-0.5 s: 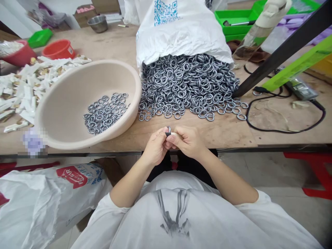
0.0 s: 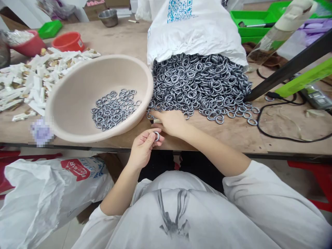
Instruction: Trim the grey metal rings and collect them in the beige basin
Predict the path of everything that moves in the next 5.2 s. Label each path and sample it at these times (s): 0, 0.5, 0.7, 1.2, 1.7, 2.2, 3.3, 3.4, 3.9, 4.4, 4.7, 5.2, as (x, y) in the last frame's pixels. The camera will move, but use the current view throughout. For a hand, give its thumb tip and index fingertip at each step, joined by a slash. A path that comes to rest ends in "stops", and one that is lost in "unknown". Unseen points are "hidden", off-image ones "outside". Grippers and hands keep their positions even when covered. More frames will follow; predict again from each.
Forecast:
small trimming knife with cream handle: (156, 121) (178, 116) (178, 121) (171, 135) (175, 119) (179, 118) (173, 136) (173, 136) (153, 120) (177, 132) (186, 126) (183, 129)
bunch of grey metal rings: (156, 136) (155, 129) (168, 128) (167, 131) (163, 135) (159, 138) (169, 134) (169, 133) (151, 140) (149, 139) (172, 142) (171, 137)
left hand: (156, 133)/(159, 131) (162, 125)/(161, 125) (170, 126)/(171, 135) (167, 123)/(165, 138) (166, 129)/(164, 145) (163, 126)/(164, 129) (171, 127)/(169, 137) (171, 128)/(168, 137) (152, 132)/(156, 132) (154, 128)/(153, 130) (177, 127)/(180, 140) (174, 124)/(172, 137)
right hand: (154, 123)/(152, 115) (167, 118)/(172, 124) (169, 123)/(172, 128) (169, 138)/(175, 141) (171, 121)/(176, 126) (169, 120)/(172, 128) (170, 138)/(178, 145) (170, 139)/(180, 146) (154, 121)/(154, 118) (177, 135)/(179, 133) (179, 128)/(181, 137) (177, 132)/(180, 135)

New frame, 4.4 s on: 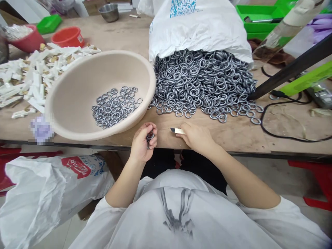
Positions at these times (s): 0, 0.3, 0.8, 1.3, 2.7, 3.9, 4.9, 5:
small trimming knife with cream handle: (178, 131) (188, 124) (186, 128) (176, 134) (183, 124) (163, 112) (183, 129) (182, 128)
bunch of grey metal rings: (150, 137) (174, 141) (173, 135) (172, 135) (176, 142) (154, 139) (171, 135) (171, 137)
left hand: (156, 126)/(155, 128) (179, 125)/(182, 138) (176, 122)/(173, 135) (176, 124)/(171, 136) (180, 123)/(177, 139) (159, 126)/(163, 124) (172, 123)/(172, 132) (173, 124)/(172, 132)
right hand: (178, 133)/(181, 132) (181, 127)/(183, 135) (179, 130)/(182, 133) (172, 136)/(185, 143) (174, 127)/(175, 126) (166, 112)/(167, 110) (175, 127)/(176, 130) (175, 130)/(173, 126)

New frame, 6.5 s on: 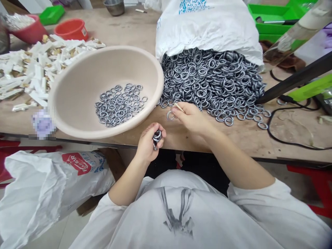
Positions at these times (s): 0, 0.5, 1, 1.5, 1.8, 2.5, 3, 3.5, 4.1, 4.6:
small trimming knife with cream handle: (178, 107) (188, 125) (184, 132) (179, 111) (182, 104) (190, 128) (184, 132) (169, 108) (188, 120) (196, 122)
bunch of grey metal rings: (157, 138) (177, 140) (177, 140) (168, 138) (158, 137) (177, 139) (178, 140) (162, 136) (175, 139) (180, 139)
grey metal ring: (171, 116) (182, 125) (180, 127) hidden hidden hidden hidden hidden hidden hidden
grey metal ring: hidden hidden hidden hidden hidden hidden hidden hidden (178, 127) (185, 125)
left hand: (162, 123)/(161, 130) (186, 125)/(181, 133) (185, 123)/(177, 132) (176, 128)/(172, 133) (162, 127)/(165, 128) (184, 122)/(179, 134) (187, 126)/(180, 137) (168, 126)/(165, 132) (181, 122)/(178, 130) (188, 122)/(183, 130)
right hand: (170, 109)/(171, 117) (179, 126)/(177, 124) (180, 135)/(188, 142) (175, 115)/(178, 110) (177, 106)/(179, 111) (186, 127)/(187, 134) (184, 131)/(192, 140) (174, 107)/(173, 108) (179, 120)/(182, 129) (190, 123)/(183, 122)

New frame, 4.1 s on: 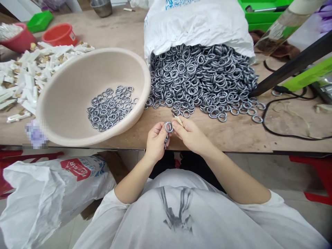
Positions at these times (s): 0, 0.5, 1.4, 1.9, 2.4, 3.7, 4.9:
small trimming knife with cream handle: (178, 120) (186, 122) (176, 134) (184, 120) (176, 112) (182, 126) (181, 116)
bunch of grey metal rings: hidden hidden hidden hidden hidden (174, 128) (160, 134)
grey metal ring: (169, 127) (176, 125) (171, 127) hidden hidden hidden hidden
right hand: (169, 121)/(173, 129) (180, 123)/(174, 122) (172, 137)/(183, 142) (174, 122)/(180, 125) (174, 115)/(176, 113) (180, 127)/(180, 133) (181, 119)/(181, 117)

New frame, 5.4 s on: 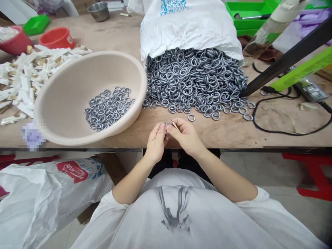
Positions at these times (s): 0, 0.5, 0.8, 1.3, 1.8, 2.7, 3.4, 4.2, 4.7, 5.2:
small trimming knife with cream handle: (175, 125) (171, 132) (189, 115) (189, 116) (173, 131) (178, 111) (177, 115) (182, 121) (171, 134) (180, 115)
bunch of grey metal rings: (166, 129) (168, 129) (166, 135) (166, 134) (166, 129) (164, 134) (166, 133) (169, 131) (164, 133) (166, 137)
grey metal ring: (191, 118) (191, 118) (187, 118) (180, 120) (167, 126) hidden hidden hidden hidden hidden
grey metal ring: hidden hidden hidden hidden hidden hidden (168, 120) (169, 131) (164, 130) hidden
left hand: (166, 123)/(166, 133) (169, 124)/(165, 134) (170, 130)/(167, 141) (167, 123)/(170, 126) (167, 121)/(165, 134) (166, 126)/(163, 140) (165, 120)/(164, 126) (171, 123)/(171, 135) (161, 117)/(163, 134) (160, 119)/(163, 138)
right hand: (166, 125)/(168, 129) (168, 135)/(175, 142) (181, 118)/(185, 122) (179, 119)/(181, 126) (170, 134)/(175, 136) (171, 113)/(178, 119) (168, 113)/(170, 122) (170, 123)/(168, 127) (168, 135)/(175, 139) (174, 118)/(181, 128)

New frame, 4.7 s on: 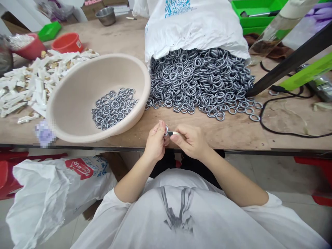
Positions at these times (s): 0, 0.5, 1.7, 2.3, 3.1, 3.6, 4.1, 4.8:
small trimming knife with cream handle: (173, 133) (183, 115) (178, 126) (174, 132) (174, 110) (178, 118) (177, 123) (175, 132)
bunch of grey metal rings: (166, 132) (168, 136) (171, 132) (166, 137) (156, 136) (171, 134) (171, 137) (168, 134)
left hand: (163, 117)/(166, 133) (163, 119)/(165, 138) (174, 126)/(172, 138) (173, 129)/(167, 138) (158, 129)/(163, 126) (172, 120)/(173, 131) (172, 121)/(173, 130) (172, 122)/(168, 132)
right hand: (171, 135)/(178, 139) (177, 118)/(184, 128) (171, 126)/(175, 130) (171, 135)/(175, 139) (175, 113)/(177, 114) (169, 119)/(171, 126) (170, 124)/(169, 124) (171, 134)/(182, 142)

